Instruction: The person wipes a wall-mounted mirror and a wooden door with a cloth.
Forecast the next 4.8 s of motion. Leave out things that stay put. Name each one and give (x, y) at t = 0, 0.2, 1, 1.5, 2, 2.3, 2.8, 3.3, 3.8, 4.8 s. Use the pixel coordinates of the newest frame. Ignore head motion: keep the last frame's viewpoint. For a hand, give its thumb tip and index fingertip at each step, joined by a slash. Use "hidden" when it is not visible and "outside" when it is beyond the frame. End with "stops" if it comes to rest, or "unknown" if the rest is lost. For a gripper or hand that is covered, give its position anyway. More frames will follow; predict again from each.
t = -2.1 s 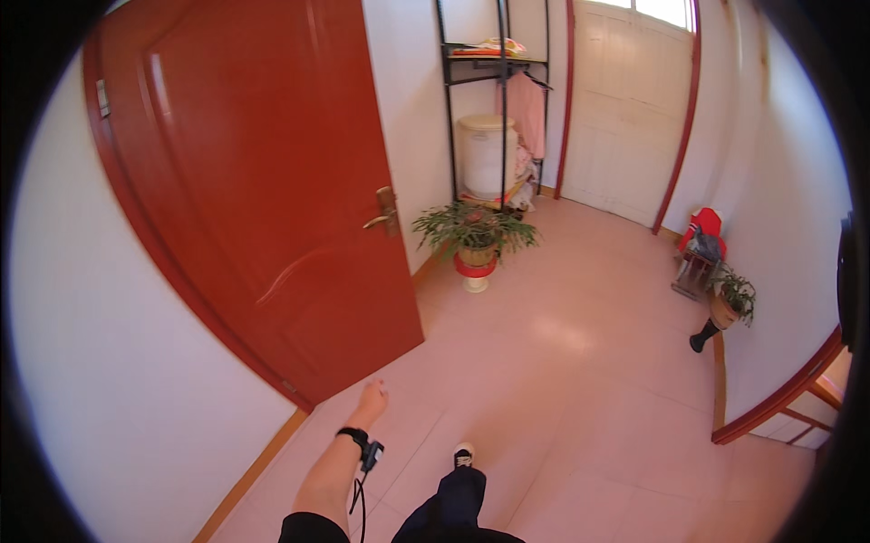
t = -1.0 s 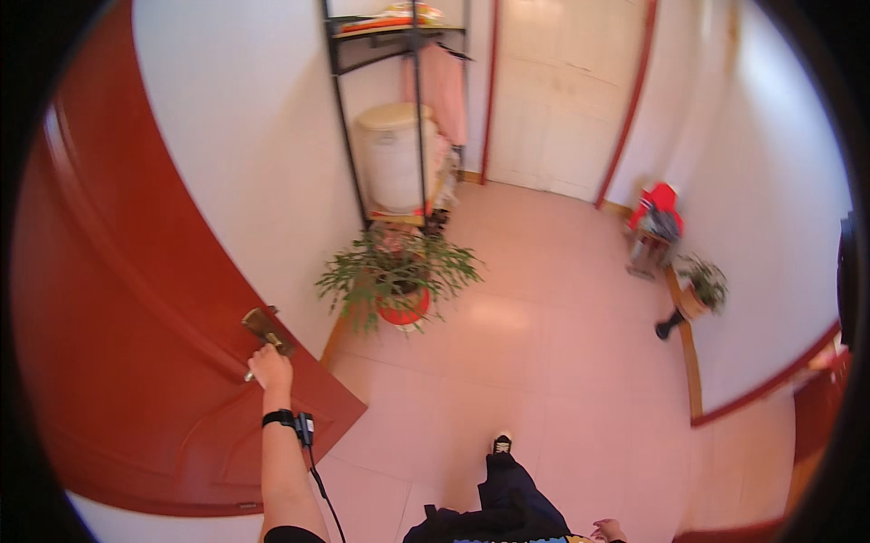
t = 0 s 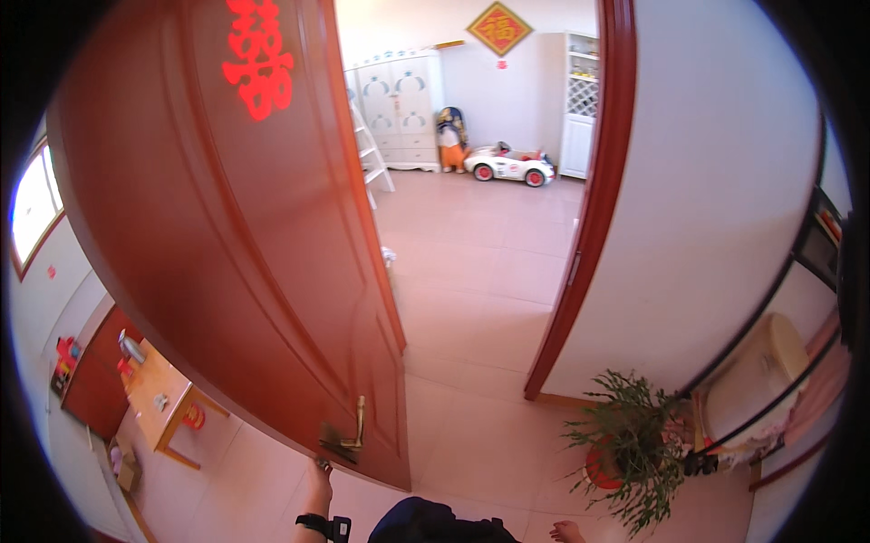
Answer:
red-brown wooden door: (252, 258) (240, 271) (397, 304) stops
left hand: (314, 455)/(319, 451) (278, 455)/(281, 448) (216, 446)/(222, 447) (253, 395)/(258, 399) (346, 340)/(348, 346) (377, 318)/(375, 320) (431, 275)/(427, 276) (471, 240)/(470, 243) (480, 237)/(478, 240) (572, 209)/(572, 211)
right hand: (556, 522)/(553, 523) (554, 510)/(551, 510) (506, 428)/(506, 430) (512, 413)/(513, 417) (514, 323)/(515, 329) (529, 303)/(530, 308) (554, 251)/(557, 249) (607, 210)/(617, 206) (613, 212)/(622, 214) (618, 205)/(623, 209)

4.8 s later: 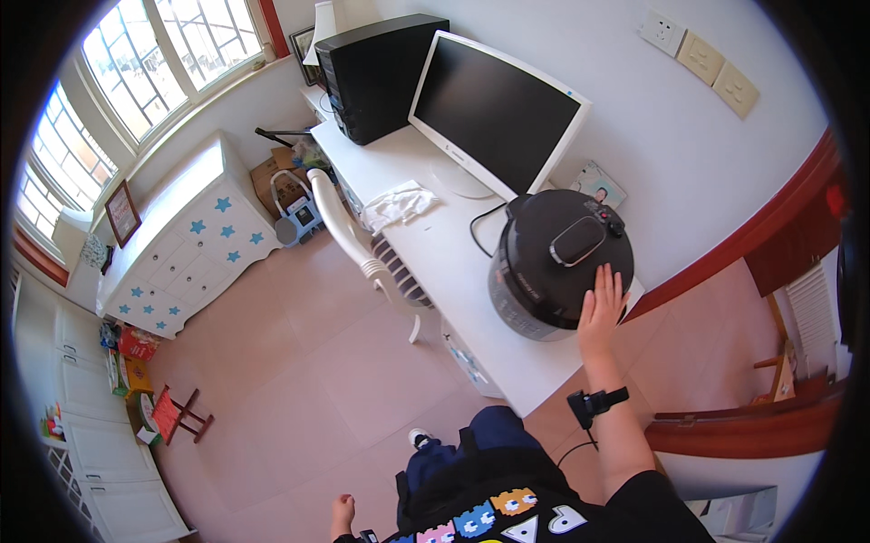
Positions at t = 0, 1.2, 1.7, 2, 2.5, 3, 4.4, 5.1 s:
white cloth: (400, 205) (400, 205) (416, 207) (412, 219) (438, 215) (361, 285) (144, 424) (132, 440)
left hand: (351, 497)/(351, 496) (425, 210)/(424, 206) (413, 232)/(420, 214) (415, 232)/(418, 231) (429, 204)/(443, 208) (348, 291)/(372, 273) (152, 449)/(135, 441) (135, 444)/(139, 438)
right hand: (592, 292)/(601, 270) (602, 297)/(608, 281) (498, 376)/(504, 372) (466, 365)/(472, 360) (488, 359)/(480, 359) (403, 305)/(410, 277) (138, 405)/(135, 396) (137, 439)/(134, 435)

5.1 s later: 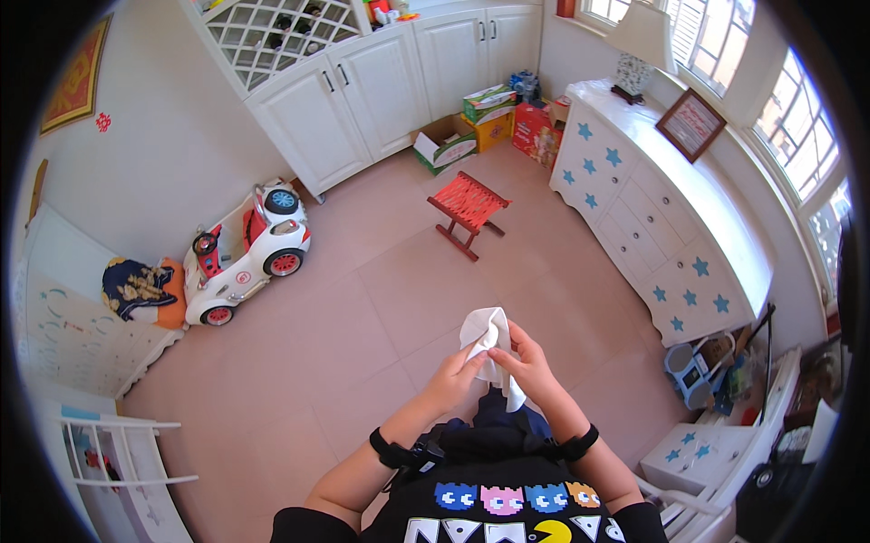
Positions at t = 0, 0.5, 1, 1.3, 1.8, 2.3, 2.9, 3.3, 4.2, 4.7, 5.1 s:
white cloth: (489, 346) (422, 351) (301, 497) outside outside outside outside outside hidden hidden hidden
left hand: (484, 354)/(490, 340) (368, 352)/(380, 350) (292, 512)/(298, 504) outside outside outside outside outside unknown
right hand: (492, 351)/(493, 323) (468, 334)/(464, 330) (352, 413)/(352, 413) (333, 541)/(318, 539) outside outside outside outside unknown

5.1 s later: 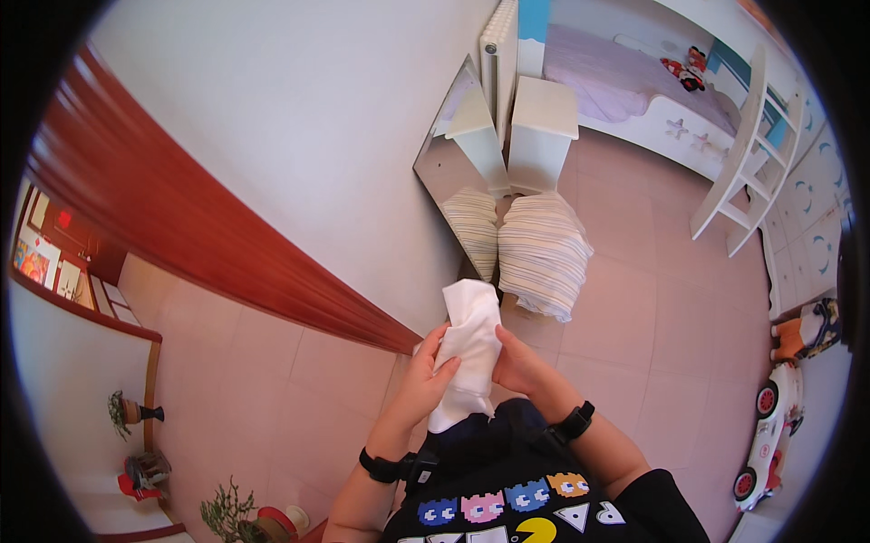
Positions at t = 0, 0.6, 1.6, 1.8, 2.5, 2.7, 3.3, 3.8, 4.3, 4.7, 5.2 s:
white cloth: (468, 346) (490, 249) (472, 99) (463, 125) (487, 174) (487, 224) (487, 163) (460, 181) (496, 160) (459, 205) (468, 110)
left hand: (458, 362)/(449, 327) (409, 348)/(411, 340) (450, 265)/(449, 264) (450, 262)/(448, 261) (445, 247)/(437, 247) (449, 255)/(443, 253) (449, 260)/(445, 263) (446, 253)/(441, 261) (433, 260)/(437, 266) (436, 261)/(438, 264) (443, 257)/(445, 259)
right hand: (491, 330)/(466, 330) (478, 247)/(482, 240) (468, 112)/(475, 104) (458, 138)/(461, 121) (484, 189)/(486, 182) (486, 228)/(486, 225) (490, 174)/(489, 162) (465, 193)/(454, 176) (498, 168)/(497, 161) (464, 218)/(454, 200) (468, 113)/(465, 100)

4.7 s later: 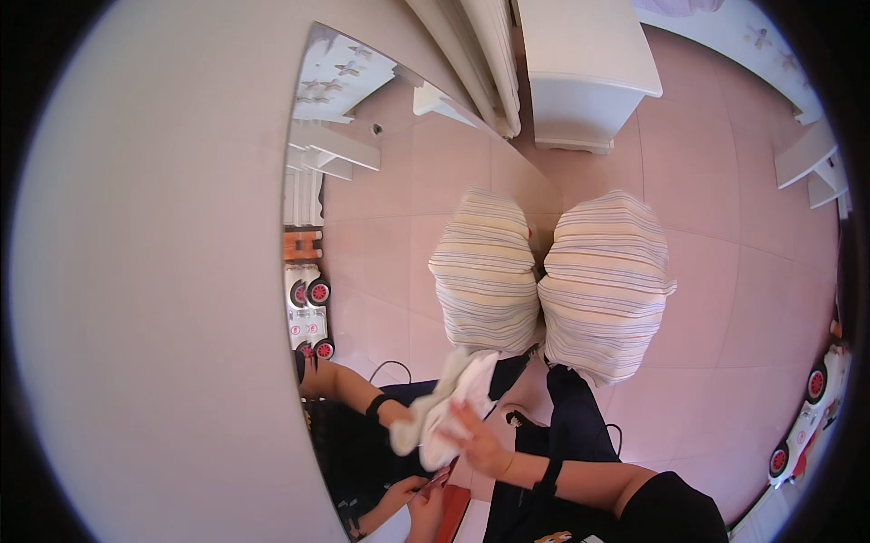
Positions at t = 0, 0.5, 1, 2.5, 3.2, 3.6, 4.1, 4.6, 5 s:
white cloth: (457, 405) (415, 209) (397, 248) (373, 157) (420, 140) (366, 173) (506, 167) (444, 410) (420, 256)
left hand: (437, 483)/(443, 474) (446, 479)/(450, 470) (450, 477)/(453, 471) (452, 475)/(458, 466) (451, 472)/(456, 465) (451, 473)/(456, 466) (453, 471)/(457, 463) (456, 481)/(441, 459) (457, 514)/(455, 495)
right hand: (467, 430)/(444, 417) (419, 214)/(395, 179) (398, 277)/(365, 243) (382, 194)/(358, 161) (427, 183)/(410, 147) (382, 207)/(356, 179) (503, 197)/(501, 175) (456, 429)/(430, 415) (444, 295)/(432, 263)

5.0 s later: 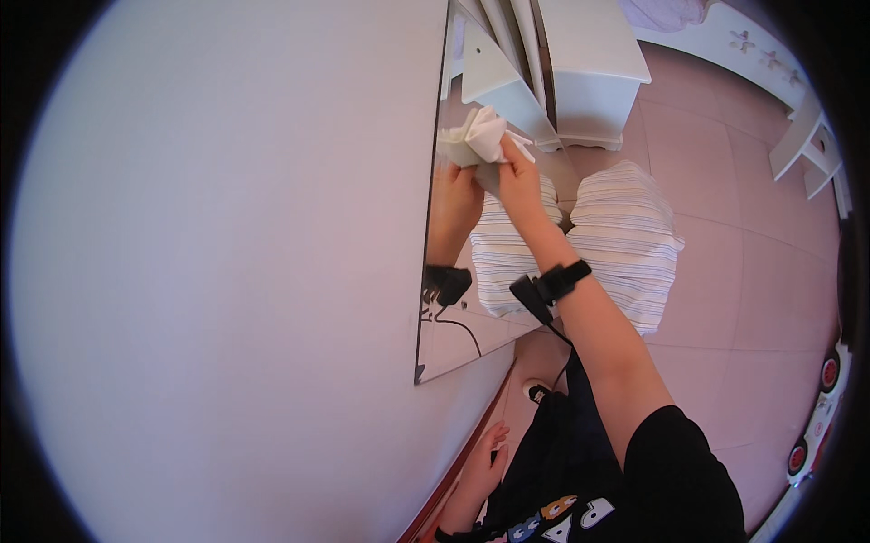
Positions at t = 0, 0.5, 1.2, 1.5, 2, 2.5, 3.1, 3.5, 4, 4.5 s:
white cloth: (487, 137) (481, 335) (493, 308) (551, 246) (499, 306) (548, 192) (551, 294) (493, 315) (531, 507) outside
left hand: (505, 448)/(501, 424) (492, 470)/(492, 450) (517, 463)/(518, 446) (524, 446)/(524, 431) (534, 430)/(533, 416) (546, 419)/(544, 407) (564, 435)/(560, 421) (561, 485)/(556, 472) (519, 533)/(509, 521) outside
right hand: (503, 170)/(495, 144) (482, 365)/(471, 353) (492, 335)/(481, 320) (546, 271)/(545, 254) (513, 332)/(496, 308) (550, 203)/(549, 191) (555, 303)/(550, 292) (506, 327)/(497, 310) (552, 503)/(532, 480) outside

